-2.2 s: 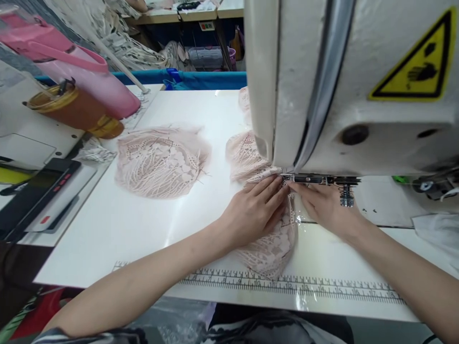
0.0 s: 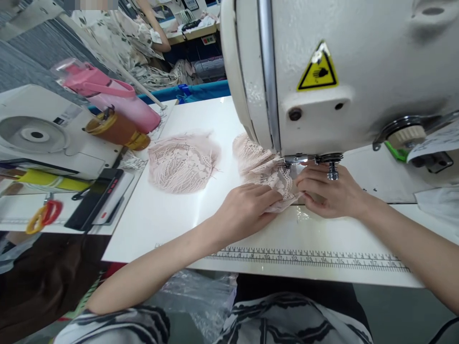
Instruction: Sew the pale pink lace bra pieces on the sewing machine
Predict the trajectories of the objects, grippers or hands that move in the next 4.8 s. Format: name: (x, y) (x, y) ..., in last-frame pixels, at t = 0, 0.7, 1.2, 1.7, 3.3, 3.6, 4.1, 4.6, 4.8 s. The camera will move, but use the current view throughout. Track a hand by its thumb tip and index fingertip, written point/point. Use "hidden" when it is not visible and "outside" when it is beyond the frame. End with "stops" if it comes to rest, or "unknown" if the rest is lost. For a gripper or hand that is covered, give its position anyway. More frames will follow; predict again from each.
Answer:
pale pink lace bra cup piece: (271, 188) (261, 186) (264, 188) (266, 183) (262, 183) (262, 180) (261, 177) stops
left hand: (279, 204)/(278, 203) (278, 200)/(273, 210) (278, 200)/(287, 182) (277, 201)/(284, 178) (276, 199)/(286, 184) (271, 195)/(282, 179) (271, 192)/(283, 175) (275, 193)/(282, 173) (276, 192)/(282, 173)

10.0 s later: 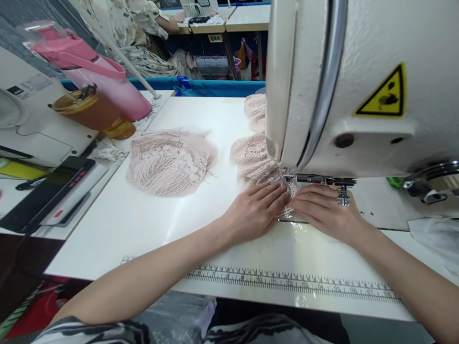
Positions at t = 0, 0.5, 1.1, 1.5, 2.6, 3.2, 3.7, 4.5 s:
pale pink lace bra cup piece: (267, 184) (267, 183) (265, 180) (265, 178) (264, 178) (265, 175) stops
left hand: (280, 210)/(291, 195) (280, 210)/(290, 195) (272, 205)/(285, 191) (271, 201)/(284, 188) (275, 201)/(280, 183) (277, 200)/(287, 186) (275, 202)/(284, 191) (273, 198)/(280, 186)

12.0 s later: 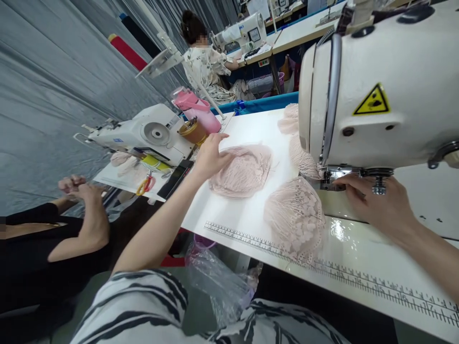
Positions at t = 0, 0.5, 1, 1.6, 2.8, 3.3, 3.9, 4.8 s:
pale pink lace bra cup piece: (296, 220) (296, 220) (296, 220) (305, 224) (300, 204) (299, 202) (299, 205) (308, 194)
left hand: (234, 157)/(233, 146) (257, 174)/(251, 155) (280, 180)/(282, 168) (323, 214)/(331, 199) (315, 194)/(326, 181) (315, 193)/(325, 179) (311, 194)/(317, 187) (303, 191)/(301, 202)
right hand: (352, 183)/(340, 181) (353, 183)/(339, 181) (350, 183)/(335, 182) (351, 191)/(331, 194) (341, 187)/(326, 188) (344, 187)/(324, 182) (340, 195)/(323, 194) (335, 203)/(324, 198)

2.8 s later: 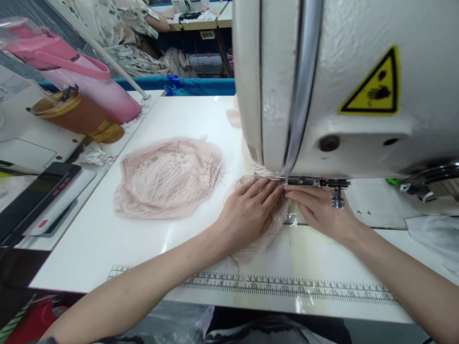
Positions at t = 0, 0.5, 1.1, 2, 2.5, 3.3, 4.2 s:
pale pink lace bra cup piece: (258, 220) (257, 217) (257, 222) (266, 207) (261, 203) (259, 199) (260, 196)
left hand: (274, 207)/(284, 189) (274, 205)/(283, 186) (270, 211)/(275, 199) (261, 206)/(259, 220) (270, 210)/(285, 197) (268, 210)/(283, 196) (274, 215)/(284, 193)
right hand: (300, 196)/(285, 198) (302, 196)/(282, 192) (299, 203)/(282, 204) (294, 215)/(283, 210) (289, 213)/(281, 220) (290, 213)/(278, 219) (295, 204)/(287, 206)

